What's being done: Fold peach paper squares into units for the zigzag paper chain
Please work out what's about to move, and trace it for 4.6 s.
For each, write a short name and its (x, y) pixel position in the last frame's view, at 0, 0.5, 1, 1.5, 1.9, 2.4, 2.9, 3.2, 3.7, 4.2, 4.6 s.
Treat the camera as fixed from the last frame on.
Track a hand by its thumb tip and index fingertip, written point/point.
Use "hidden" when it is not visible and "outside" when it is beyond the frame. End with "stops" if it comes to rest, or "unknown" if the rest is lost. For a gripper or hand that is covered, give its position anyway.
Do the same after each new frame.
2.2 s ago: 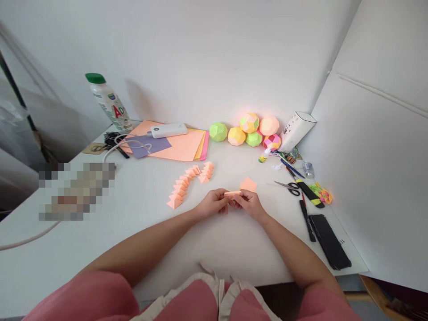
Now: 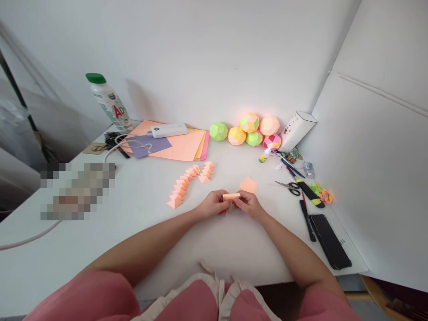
left hand: (231, 203)/(230, 204) (231, 200)/(226, 203) (231, 195)/(225, 194) (228, 192)/(231, 187) (234, 198)/(236, 200) (235, 202)/(230, 200) (231, 199)/(235, 193) (231, 201)/(236, 191) (234, 199)/(240, 197) (235, 200)/(239, 203) (235, 200)/(238, 205)
right hand: (235, 200)/(233, 203) (238, 197)/(240, 202) (238, 197)/(240, 202) (236, 201)/(235, 191) (238, 196)/(235, 198) (235, 200)/(237, 203) (235, 200)/(237, 203) (235, 199)/(235, 203) (236, 197)/(238, 198) stops

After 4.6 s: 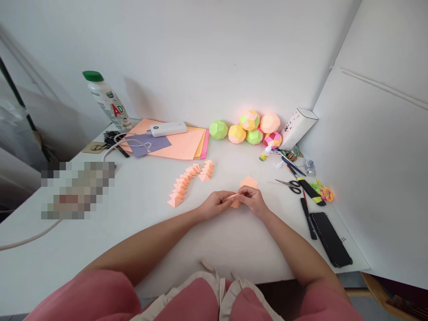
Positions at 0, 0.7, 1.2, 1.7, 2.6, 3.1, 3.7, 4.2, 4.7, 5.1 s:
left hand: (235, 199)/(239, 204) (233, 196)/(233, 197) (234, 197)/(234, 192) (233, 195)/(233, 196) (230, 192)/(227, 196) (226, 189)/(224, 192) (231, 196)/(230, 199) (232, 198)/(232, 201) (229, 195)/(227, 197) (229, 192)/(226, 195)

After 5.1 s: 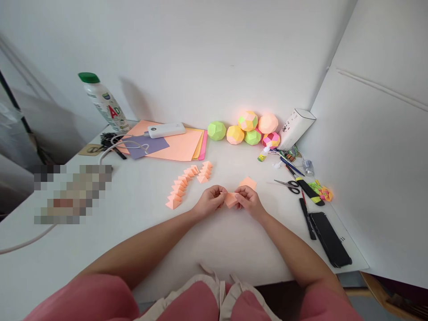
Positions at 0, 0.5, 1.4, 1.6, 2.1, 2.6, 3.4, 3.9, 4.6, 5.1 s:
left hand: (228, 193)/(225, 196) (227, 191)/(224, 195) (226, 189)/(219, 190) (226, 191)/(222, 191) (227, 197)/(231, 187) (228, 196)/(229, 195) (230, 200)/(232, 190) (230, 200)/(232, 194) (231, 199)/(234, 201) (232, 201)/(235, 202)
right hand: (237, 195)/(237, 194) (238, 194)/(239, 198) (238, 194)/(235, 195) (235, 197)/(235, 195) (233, 199)/(234, 193) (234, 198)/(240, 202) (236, 198)/(241, 203) (236, 198)/(242, 203) (236, 197)/(238, 201) (236, 198)/(238, 201)

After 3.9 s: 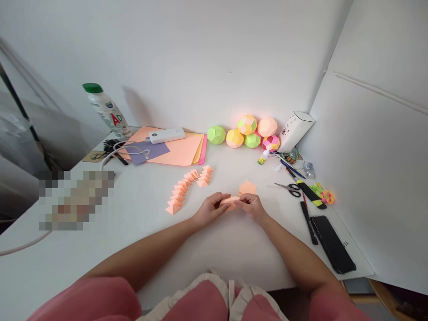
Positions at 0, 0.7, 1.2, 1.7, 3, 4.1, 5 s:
left hand: (229, 205)/(231, 198) (230, 203)/(234, 205) (231, 205)/(234, 207) (231, 204)/(234, 205) (231, 204)/(235, 207) (231, 203)/(232, 209) (230, 200)/(228, 206)
right hand: (236, 202)/(241, 207) (236, 201)/(237, 205) (235, 203)/(237, 205) (235, 201)/(233, 199) (235, 201)/(235, 202) (239, 196)/(237, 195) (235, 201)/(234, 200)

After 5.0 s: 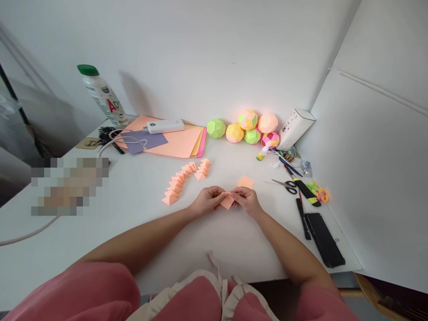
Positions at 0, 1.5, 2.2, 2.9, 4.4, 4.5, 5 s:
left hand: (228, 193)/(226, 199) (223, 193)/(219, 196) (225, 198)/(223, 200) (228, 196)/(225, 200) (223, 187)/(220, 193) (223, 187)/(220, 191) (224, 188)/(224, 191)
right hand: (232, 195)/(231, 194) (231, 195)/(231, 197) (231, 197)/(230, 199) (231, 197)/(231, 199) (240, 189)/(241, 192) (242, 187)/(242, 190) (236, 189)/(237, 193)

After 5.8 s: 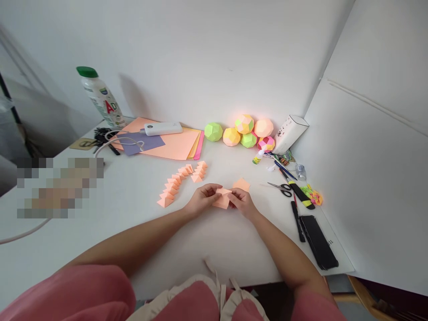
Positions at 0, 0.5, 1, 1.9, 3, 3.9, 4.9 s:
left hand: (222, 194)/(222, 189) (221, 193)/(221, 186) (223, 196)/(222, 185) (221, 196)/(225, 189) (224, 198)/(224, 204) (225, 197)/(233, 196) (225, 198)/(230, 202)
right hand: (229, 195)/(226, 196) (225, 200)/(227, 200) (227, 199)/(231, 202) (227, 197)/(231, 200) stops

